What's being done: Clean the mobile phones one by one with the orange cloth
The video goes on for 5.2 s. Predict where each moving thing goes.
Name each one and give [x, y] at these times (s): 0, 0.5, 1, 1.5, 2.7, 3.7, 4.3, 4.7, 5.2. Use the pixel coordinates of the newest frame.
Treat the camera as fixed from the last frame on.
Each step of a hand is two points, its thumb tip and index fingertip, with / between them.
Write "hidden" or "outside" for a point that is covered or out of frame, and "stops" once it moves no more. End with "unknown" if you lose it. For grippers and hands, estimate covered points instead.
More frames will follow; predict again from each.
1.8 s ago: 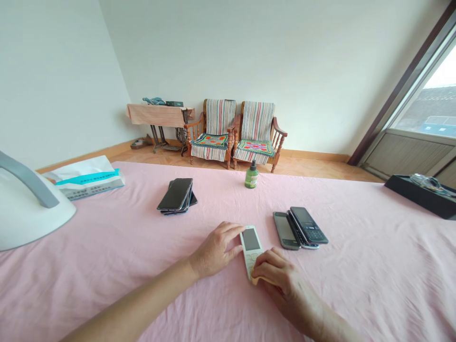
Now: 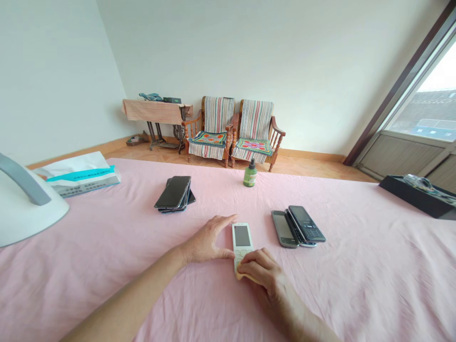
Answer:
orange cloth: [246, 276] [244, 276] [247, 277] [245, 278] [262, 262] [254, 230] [252, 226] stops
left hand: [238, 260]/[240, 217] [236, 275]/[241, 222] [239, 284]/[242, 225] [240, 279]/[242, 226] [241, 283]/[241, 225] stops
right hand: [249, 276]/[238, 284] [246, 274]/[235, 283] [249, 276]/[240, 288] [247, 274]/[238, 289] [262, 261]/[252, 265] [255, 230]/[248, 234] [252, 226]/[244, 229] stops

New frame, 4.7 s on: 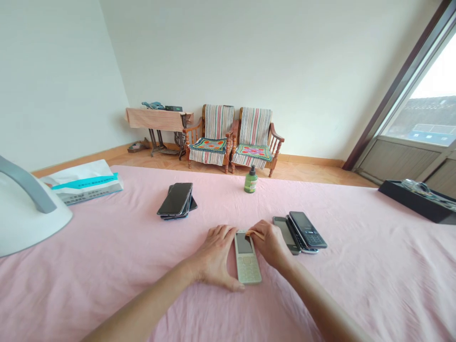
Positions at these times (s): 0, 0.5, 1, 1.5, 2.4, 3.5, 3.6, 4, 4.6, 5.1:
white keypad mobile phone: [247, 257] [247, 258] [246, 258] [244, 259] [247, 240] [252, 236] [252, 239] [252, 238] [251, 242] [249, 244]
orange cloth: [255, 234] [255, 231] [250, 233] [242, 236] [258, 252] [250, 260] [252, 250] [248, 263] [263, 244] [267, 234]
left hand: [243, 292]/[243, 233] [243, 294]/[243, 233] [242, 294]/[243, 231] [242, 294]/[239, 222] [247, 258]/[245, 253] [241, 259]/[241, 265] stops
right hand: [254, 233]/[247, 237] [253, 231]/[246, 235] [250, 230]/[244, 237] [244, 232]/[240, 240] [254, 247]/[250, 253] [251, 258]/[239, 260] [256, 248]/[245, 249] [249, 261]/[237, 262] [262, 241]/[252, 243] [264, 231]/[257, 230]

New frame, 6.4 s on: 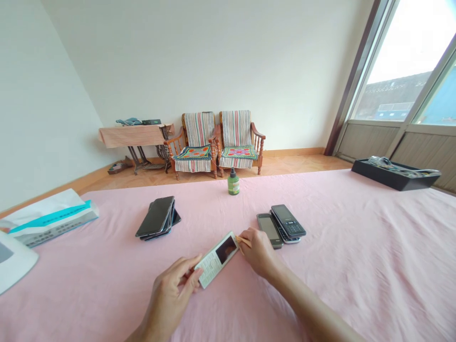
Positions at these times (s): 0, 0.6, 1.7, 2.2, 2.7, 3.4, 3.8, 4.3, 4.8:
white keypad mobile phone: [217, 259] [217, 260] [217, 261] [217, 261] [221, 261] [220, 266] [227, 258] [220, 253] [220, 254]
orange cloth: [244, 241] [242, 242] [249, 256] [248, 262] [248, 255] [252, 249] [249, 242] [239, 242] [233, 248]
left hand: [202, 271]/[205, 258] [202, 272]/[206, 259] [224, 272]/[223, 252] [224, 272]/[223, 251] [224, 271]/[227, 252] [201, 291]/[215, 267] [221, 282]/[224, 273] [212, 278]/[217, 275] [214, 279]/[218, 280]
right hand: [243, 240]/[241, 252] [242, 242]/[240, 250] [247, 243]/[243, 248] [241, 253]/[237, 258] [244, 253]/[241, 259] [249, 243]/[246, 250] [247, 239]/[240, 239] [235, 240]/[228, 238] [229, 248]/[219, 251]

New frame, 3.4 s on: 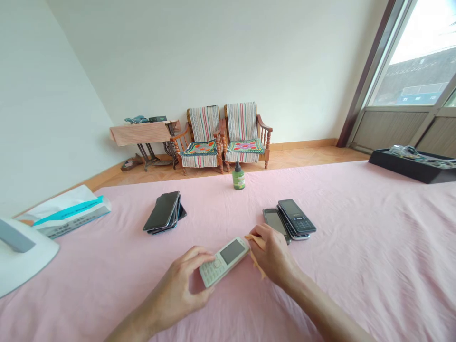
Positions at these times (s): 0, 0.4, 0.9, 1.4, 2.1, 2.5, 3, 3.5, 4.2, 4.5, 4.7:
white keypad mobile phone: [224, 261] [231, 254] [223, 249] [224, 250] [224, 245] [222, 250] [222, 248] [221, 248] [218, 248] [224, 255] [223, 255]
orange cloth: [256, 245] [254, 237] [243, 237] [236, 244] [225, 270] [232, 251] [226, 266] [228, 255] [236, 267] [242, 265] [243, 266]
left hand: [205, 286]/[219, 263] [225, 277]/[228, 269] [216, 273]/[221, 270] [217, 274]/[222, 275] [218, 272]/[222, 276] [216, 272]/[219, 276] [218, 272]/[220, 275] [217, 272]/[219, 275] [216, 274]/[214, 244] [215, 284]/[218, 261] [219, 293]/[218, 234]
right hand: [254, 239]/[251, 245] [252, 235]/[244, 234] [239, 235]/[231, 234] [233, 243]/[222, 247] [224, 265]/[212, 274] [231, 247]/[220, 253] [224, 261]/[212, 270] [228, 252]/[217, 259] [233, 263]/[225, 269] [239, 257]/[230, 260] [239, 261]/[233, 266]

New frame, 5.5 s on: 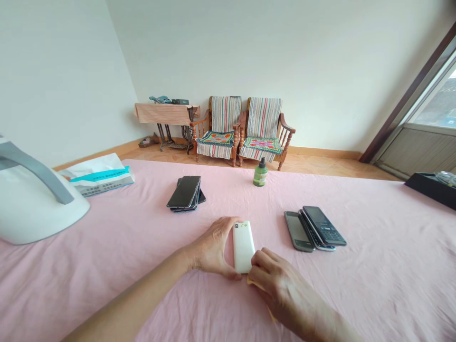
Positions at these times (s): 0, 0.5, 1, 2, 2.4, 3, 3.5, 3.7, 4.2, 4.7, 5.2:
orange cloth: [256, 288] [256, 275] [250, 233] [244, 233] [244, 233] [242, 234] [249, 229] [239, 233] [241, 243] [250, 225] [260, 256]
left hand: [240, 280]/[245, 223] [239, 283]/[239, 209] [240, 283]/[239, 211] [241, 284]/[240, 223] [240, 282]/[239, 225] [240, 282]/[239, 224] [240, 282]/[238, 223] [239, 280]/[240, 224] [239, 280]/[239, 226] [240, 280]/[239, 223] [239, 280]/[240, 222]
right hand: [252, 279]/[254, 295] [254, 272]/[245, 278] [248, 232]/[240, 239] [243, 229]/[236, 234] [242, 230]/[236, 234] [241, 232]/[235, 237] [248, 228]/[241, 234] [242, 230]/[234, 237] [241, 241]/[231, 247] [247, 223]/[241, 226] [256, 253]/[250, 261]

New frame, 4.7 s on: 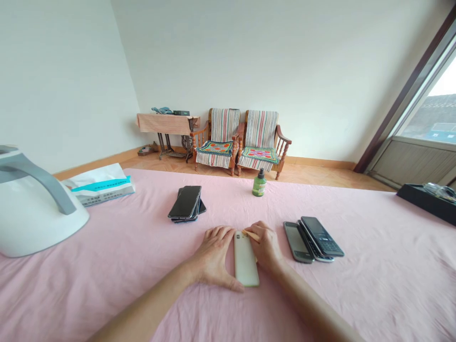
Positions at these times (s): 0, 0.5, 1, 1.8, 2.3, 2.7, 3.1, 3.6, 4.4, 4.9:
white keypad mobile phone: [245, 258] [245, 257] [244, 257] [242, 256] [242, 262] [245, 260] [244, 260] [244, 257] [247, 259] [257, 252]
orange cloth: [252, 236] [262, 268] [257, 270] [251, 276] [245, 253] [251, 238] [252, 256] [258, 289] [292, 278] [301, 276]
left hand: [242, 293]/[240, 233] [241, 293]/[241, 233] [242, 292]/[241, 232] [240, 294]/[242, 234] [240, 292]/[241, 235] [241, 294]/[241, 236] [240, 292]/[241, 232] [239, 289]/[241, 232] [240, 295]/[246, 226] [264, 289]/[265, 217]
right hand: [248, 234]/[243, 237] [259, 264]/[253, 273] [256, 266]/[249, 278] [251, 279]/[241, 290] [243, 252]/[236, 259] [249, 236]/[243, 239] [250, 254]/[243, 260] [259, 289]/[246, 296] [289, 274]/[278, 277] [295, 269]/[286, 269]

